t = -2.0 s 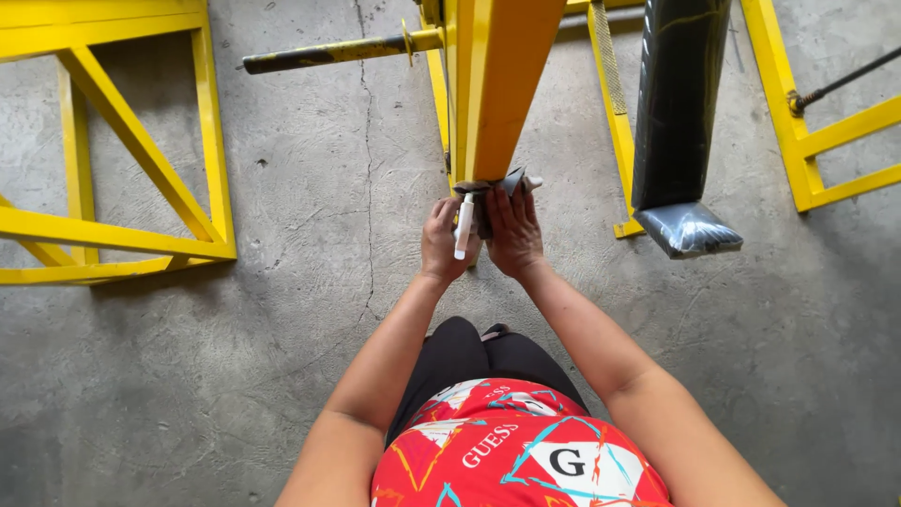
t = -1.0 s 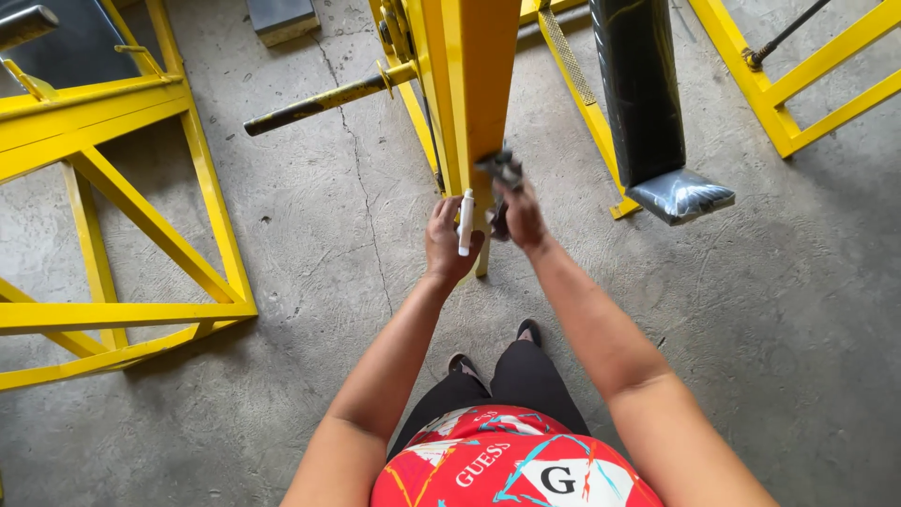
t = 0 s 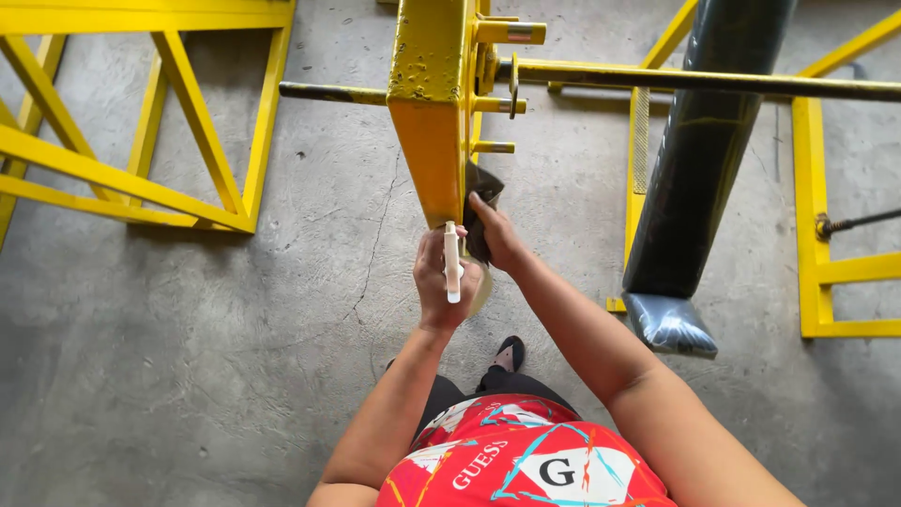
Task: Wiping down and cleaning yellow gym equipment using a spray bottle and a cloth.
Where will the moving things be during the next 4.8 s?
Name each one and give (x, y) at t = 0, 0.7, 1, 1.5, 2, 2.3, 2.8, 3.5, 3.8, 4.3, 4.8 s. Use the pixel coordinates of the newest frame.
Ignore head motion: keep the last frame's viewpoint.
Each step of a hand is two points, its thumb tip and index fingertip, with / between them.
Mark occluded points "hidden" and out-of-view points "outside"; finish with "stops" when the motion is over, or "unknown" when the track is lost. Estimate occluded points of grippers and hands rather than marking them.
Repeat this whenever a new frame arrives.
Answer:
white spray bottle: (458, 272) (493, 254) (523, 212) (519, 156) (528, 133) (522, 136) (556, 90) (559, 68) (553, 67) (558, 71) (585, 24)
gray cleaning cloth: (480, 204) (497, 201) (605, 45) (493, 29) outside (475, 58) outside outside outside outside outside
left hand: (464, 263)/(461, 234) (501, 252)/(495, 218) (534, 205)/(523, 162) (528, 147)/(512, 96) (535, 122)/(511, 82) (526, 124)/(486, 91) (557, 82)/(530, 41) (563, 49)/(521, 6) (558, 49)/outside (565, 57)/outside (601, 3)/outside
right hand: (477, 192)/(459, 195) (502, 190)/(487, 199) (618, 64)/(611, 51) (493, 41)/(500, 10) outside (491, 77)/(484, 21) outside outside outside outside outside

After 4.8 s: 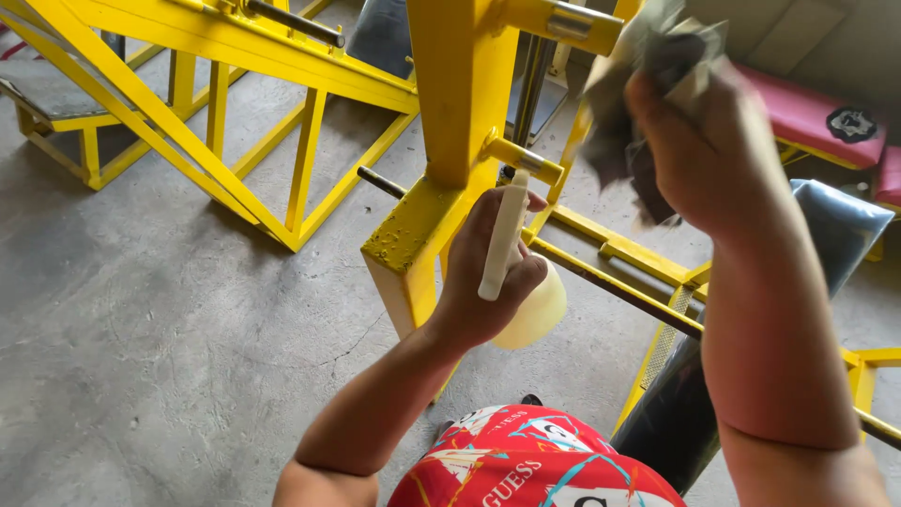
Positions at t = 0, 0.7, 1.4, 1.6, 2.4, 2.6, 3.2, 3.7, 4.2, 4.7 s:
white spray bottle: (518, 270) (497, 245) (492, 241) (494, 246) (479, 306) (478, 308) (477, 313) (489, 316) (497, 322) (492, 325)
gray cleaning cloth: (648, 99) (594, 84) hidden hidden (557, 207) (479, 225) (496, 267) (504, 261) (501, 263) (532, 242)
left hand: (536, 262)/(532, 203) (514, 235)/(513, 174) (509, 228)/(501, 169) (512, 235)/(500, 179) (489, 298)/(482, 258) (486, 299)/(476, 257) (485, 309)/(473, 276) (496, 312)/(487, 282) (504, 314)/(497, 283) (499, 318)/(488, 286)
right hand: (633, 98)/(621, 108) (533, 44)/outside unknown

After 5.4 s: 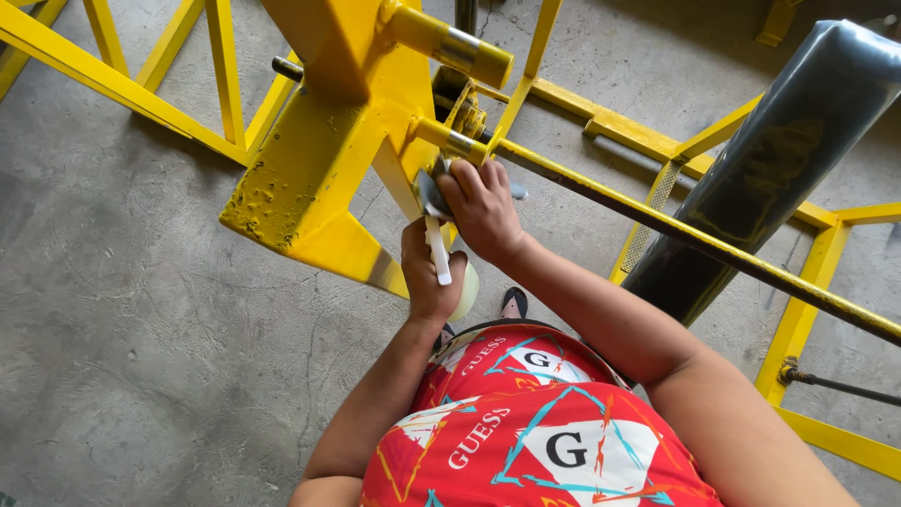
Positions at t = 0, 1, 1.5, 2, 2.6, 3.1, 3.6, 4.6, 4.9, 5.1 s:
white spray bottle: (446, 265) (435, 276) (484, 273) (553, 263) (548, 227) (508, 227) (564, 230) (513, 238) (485, 249) (477, 242)
gray cleaning cloth: (439, 192) (469, 206) (556, 215) (586, 205) (597, 193) (503, 150) (639, 212) (503, 122) (458, 176) (497, 143)
left hand: (455, 254)/(440, 218) (448, 266)/(431, 233) (496, 275)/(502, 238) (560, 272)/(567, 244) (557, 228)/(554, 194) (522, 223)/(508, 194) (574, 234)/(573, 201) (521, 230)/(502, 196) (493, 233)/(477, 207) (488, 242)/(473, 210)
right hand: (446, 200)/(442, 179) (478, 186)/(469, 182) (584, 203)/(566, 197) (631, 211)/(594, 187) (581, 219)/(597, 168) (497, 167)/(513, 144) (646, 239)/(645, 204) (507, 152)/(512, 121) (471, 202)/(468, 171) (489, 169)/(485, 144)

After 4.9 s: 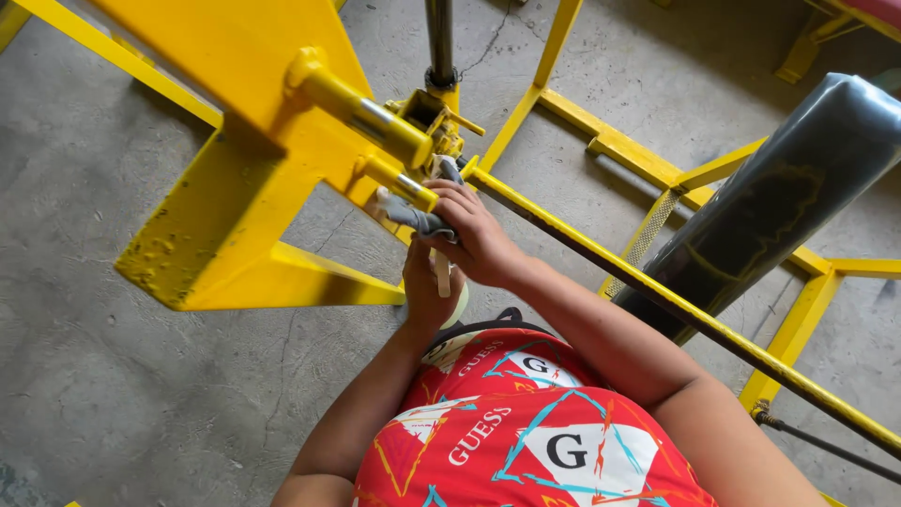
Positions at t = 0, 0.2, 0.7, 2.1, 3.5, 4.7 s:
white spray bottle: (446, 282) (439, 274) (413, 277) (391, 303) (286, 366) (229, 303)
gray cleaning cloth: (420, 211) (465, 181) (430, 226) (411, 223) (343, 250) (288, 250)
left hand: (457, 266)/(443, 239) (451, 274)/(439, 241) (425, 282)/(403, 249) (396, 311)/(394, 277) (289, 353)/(278, 323) (240, 308)/(246, 271)
right hand: (431, 238)/(430, 209) (455, 205)/(453, 180) (428, 239)/(429, 214) (393, 236)/(399, 224) (317, 277)/(309, 257) (259, 267)/(250, 229)

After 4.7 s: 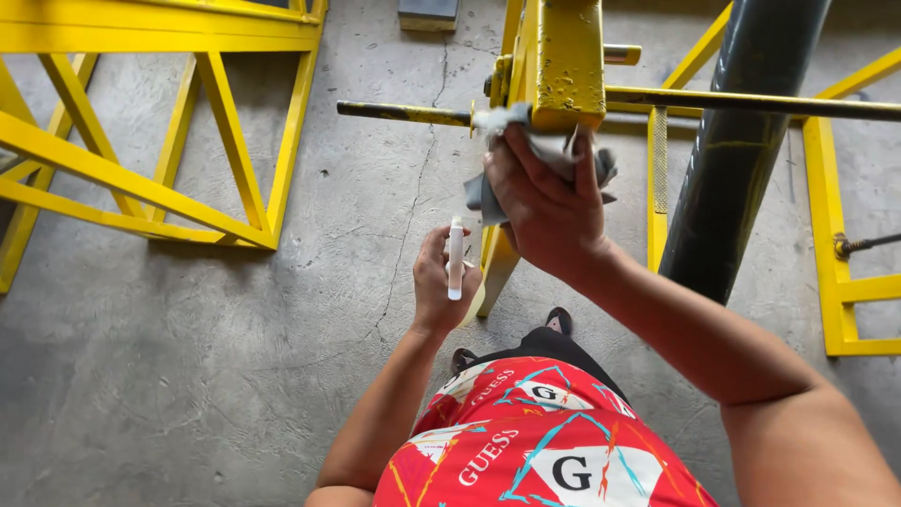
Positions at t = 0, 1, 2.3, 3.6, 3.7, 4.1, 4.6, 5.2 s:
white spray bottle: (460, 268) (474, 215) (445, 162) (436, 179) (444, 177) (451, 194) (450, 209) (463, 378)
gray cleaning cloth: (528, 162) (521, 238) (504, 212) (528, 169) (520, 192) (548, 251) (540, 199) (539, 382)
left hand: (471, 268)/(464, 232) (490, 219)/(490, 182) (447, 181)/(473, 148) (453, 186)/(476, 169) (455, 191)/(477, 170) (450, 205)/(481, 190) (453, 223)/(482, 204) (457, 391)/(496, 378)
right hand: (497, 201)/(491, 160) (514, 259)/(524, 223) (493, 230)/(502, 209) (485, 173)/(524, 160) (478, 177)/(507, 164) (514, 237)/(530, 227) (504, 167)/(553, 164) (545, 408)/(549, 375)

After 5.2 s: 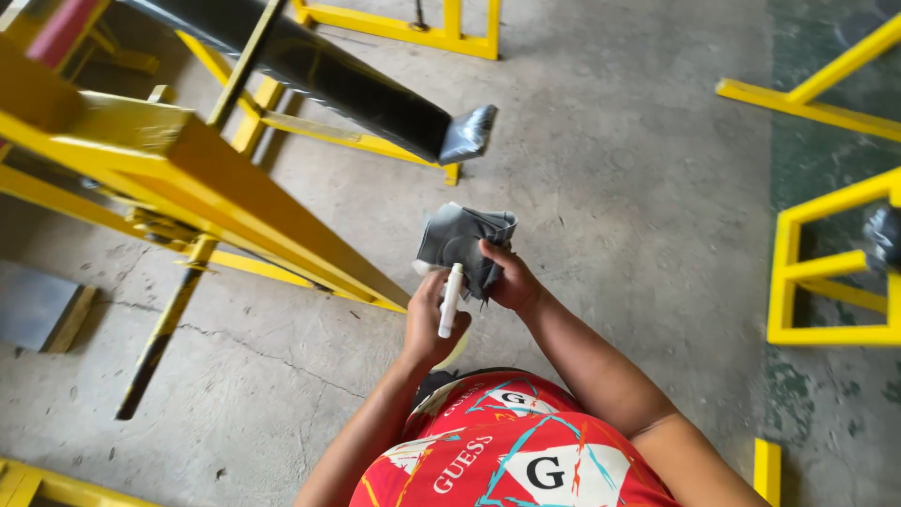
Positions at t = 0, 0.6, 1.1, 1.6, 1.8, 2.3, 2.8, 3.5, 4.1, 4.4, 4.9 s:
white spray bottle: (450, 307) (660, 361) (800, 391) outside outside outside outside outside outside outside outside
gray cleaning cloth: (465, 244) (698, 297) (854, 358) outside outside outside outside outside outside outside outside
left hand: (461, 315)/(454, 277) (667, 371)/(678, 340) (804, 405)/(831, 380) outside outside outside outside outside outside outside outside
right hand: (485, 241)/(462, 236) (745, 313)/(696, 282) outside/(854, 348) outside outside outside outside outside outside outside outside

